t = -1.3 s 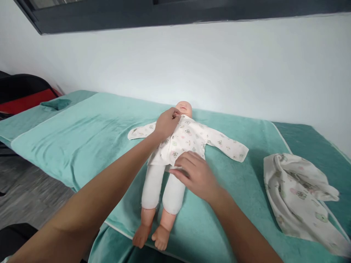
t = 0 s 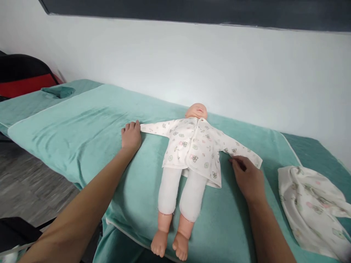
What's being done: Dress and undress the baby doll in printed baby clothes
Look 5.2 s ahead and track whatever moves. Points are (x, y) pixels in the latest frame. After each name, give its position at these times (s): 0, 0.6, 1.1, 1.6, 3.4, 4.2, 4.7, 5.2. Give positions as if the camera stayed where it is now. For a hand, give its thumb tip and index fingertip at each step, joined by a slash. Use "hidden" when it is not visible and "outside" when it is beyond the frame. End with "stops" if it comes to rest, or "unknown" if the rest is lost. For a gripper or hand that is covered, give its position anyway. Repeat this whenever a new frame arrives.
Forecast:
printed baby shirt: (194, 145) (194, 144) (195, 146) (197, 147) (219, 144) stops
printed baby pants: (313, 208) (313, 208) (313, 208) (313, 208) (311, 204) (295, 177) hidden (269, 211)
left hand: (137, 130)/(138, 120) (136, 133)/(137, 123) (166, 167)/(169, 164) (165, 168)/(169, 168) unknown
right hand: (236, 160)/(233, 156) (221, 165)/(222, 160) (215, 178)/(217, 173) (220, 179)/(221, 170) (307, 195)/(321, 188) (296, 138)/(321, 133) unknown

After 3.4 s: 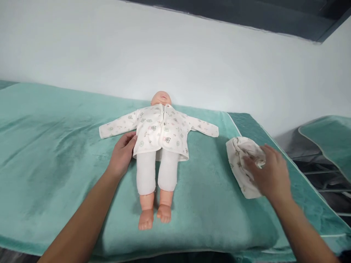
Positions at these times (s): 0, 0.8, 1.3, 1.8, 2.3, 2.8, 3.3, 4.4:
printed baby pants: (245, 162) (215, 165) hidden hidden (154, 192) (136, 195) (155, 187) (155, 217)
right hand: (242, 156)/(249, 149) (202, 113)/(214, 104) unknown

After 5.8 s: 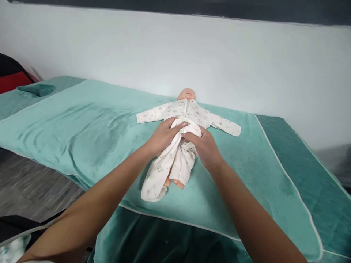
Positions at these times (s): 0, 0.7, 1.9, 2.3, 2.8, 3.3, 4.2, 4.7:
printed baby shirt: (186, 112) (186, 112) (186, 112) (186, 112) (186, 112) (186, 112) (186, 112) (183, 118)
printed baby pants: (171, 157) (169, 158) (173, 185) (175, 182) (170, 171) (167, 169) (168, 160) (172, 164)
left hand: (188, 122)/(185, 127) (179, 128)/(178, 131) (155, 178)/(155, 184) (158, 163)/(157, 172) (156, 135)/(150, 147) (157, 131)/(153, 137) (157, 129)/(155, 134) (167, 135)/(164, 137)
right hand: (181, 132)/(181, 129) (172, 142)/(173, 140) (179, 156)/(175, 155) (179, 154)/(172, 154) (177, 149)/(173, 153) (173, 150)/(175, 151) (176, 143)/(175, 143) (190, 141)/(192, 142)

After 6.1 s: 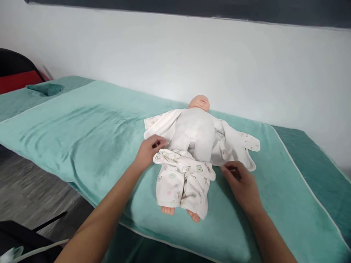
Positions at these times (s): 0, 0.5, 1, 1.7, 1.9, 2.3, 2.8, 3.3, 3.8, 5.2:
printed baby pants: (183, 181) (184, 183) (184, 182) (184, 176) (184, 177) (185, 179) (188, 179) (188, 179) (189, 179) (192, 159)
left hand: (163, 143)/(164, 141) (169, 161)/(169, 161) (168, 158)/(164, 160) (171, 143)/(168, 146) (173, 145)/(168, 149) (171, 145)/(169, 152) (173, 160)/(172, 153) (172, 162)/(171, 153) (174, 160)/(172, 153) (179, 123)/(176, 121)
right hand: (224, 165)/(226, 166) (206, 166)/(211, 169) (208, 166)/(212, 167) (205, 165)/(210, 166) (206, 166)/(208, 168) (207, 168)/(208, 170) (212, 157)/(210, 157) (206, 157)/(200, 151) (209, 157)/(201, 151) (215, 131)/(214, 139)

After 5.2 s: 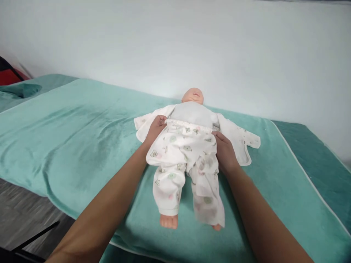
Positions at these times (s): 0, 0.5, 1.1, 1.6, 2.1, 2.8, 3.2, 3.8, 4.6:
baby doll: (190, 139) (188, 137) (188, 137) (188, 137) (188, 137) (188, 137) (188, 137) (187, 134) (183, 132)
printed baby pants: (186, 164) (184, 169) (185, 162) (184, 160) (184, 161) (185, 161) (186, 160) (184, 160) (178, 158)
left hand: (170, 123)/(166, 122) (171, 131)/(172, 131) (173, 115)/(172, 116) (176, 110)/(174, 113) (174, 115)/(175, 113) (177, 115)/(181, 107) (174, 125)/(175, 113) (173, 135)/(175, 129) unknown
right hand: (211, 131)/(210, 140) (208, 136)/(211, 138) (207, 127)/(208, 129) (204, 114)/(205, 119) (201, 113)/(203, 118) (200, 110)/(195, 109) (211, 128)/(209, 131) (205, 136)/(206, 137) (204, 132)/(202, 131)

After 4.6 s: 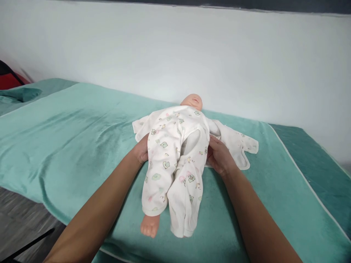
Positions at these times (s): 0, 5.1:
baby doll: (182, 136) (188, 141)
printed baby pants: (177, 162) (184, 173)

